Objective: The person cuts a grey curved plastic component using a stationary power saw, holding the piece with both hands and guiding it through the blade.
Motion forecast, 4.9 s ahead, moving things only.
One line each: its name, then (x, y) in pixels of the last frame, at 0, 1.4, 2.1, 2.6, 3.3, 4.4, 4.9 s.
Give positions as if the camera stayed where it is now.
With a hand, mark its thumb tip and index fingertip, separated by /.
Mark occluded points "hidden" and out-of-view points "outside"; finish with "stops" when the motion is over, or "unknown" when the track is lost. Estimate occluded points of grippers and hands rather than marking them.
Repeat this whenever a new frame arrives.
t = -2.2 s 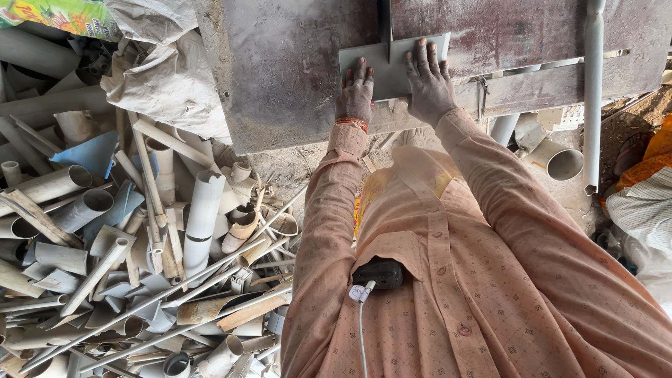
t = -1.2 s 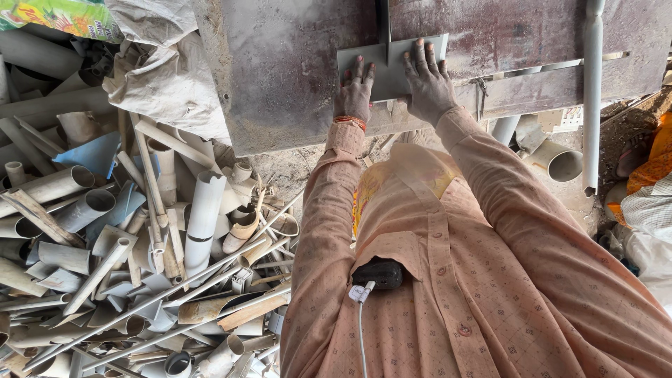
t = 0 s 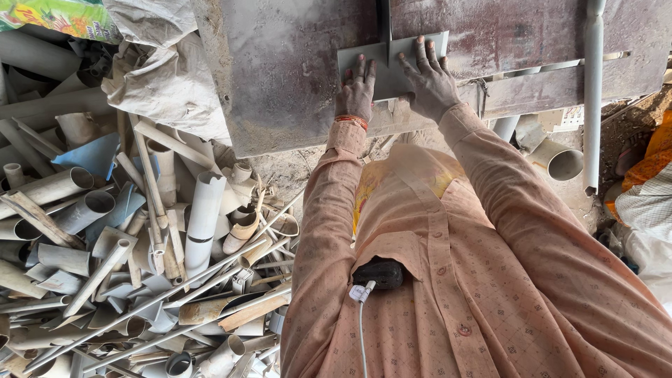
right hand: (401, 99)/(399, 57) (408, 95)/(413, 47) (407, 100)/(411, 49) (407, 95)/(413, 61) (405, 96)/(410, 61) (405, 95)/(407, 59) (403, 95)/(399, 56)

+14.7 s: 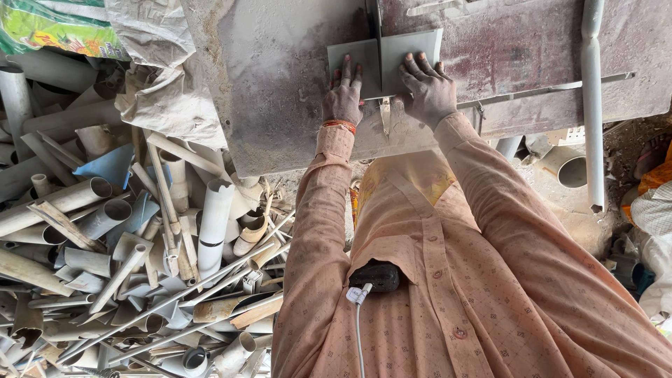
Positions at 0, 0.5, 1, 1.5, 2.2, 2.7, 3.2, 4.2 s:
grey curved plastic piece: (384, 65) (385, 63) (385, 63) (385, 61) (412, 41) (412, 51) (410, 100) (434, 193)
grey curved plastic offcut: hidden hidden hidden hidden (352, 53) (353, 60) (356, 108) (359, 140)
left hand: (359, 105)/(361, 64) (360, 105)/(361, 63) (360, 102)/(361, 62) (361, 102)/(361, 61) (359, 87)/(357, 45) (357, 99)/(345, 23) (345, 127)/(354, 78) (376, 161)/(330, 127)
right hand: (395, 98)/(400, 67) (397, 96)/(402, 66) (398, 95)/(403, 65) (397, 94)/(403, 63) (401, 79)/(402, 48) (415, 94)/(402, 23) (416, 129)/(400, 79) (421, 214)/(456, 187)

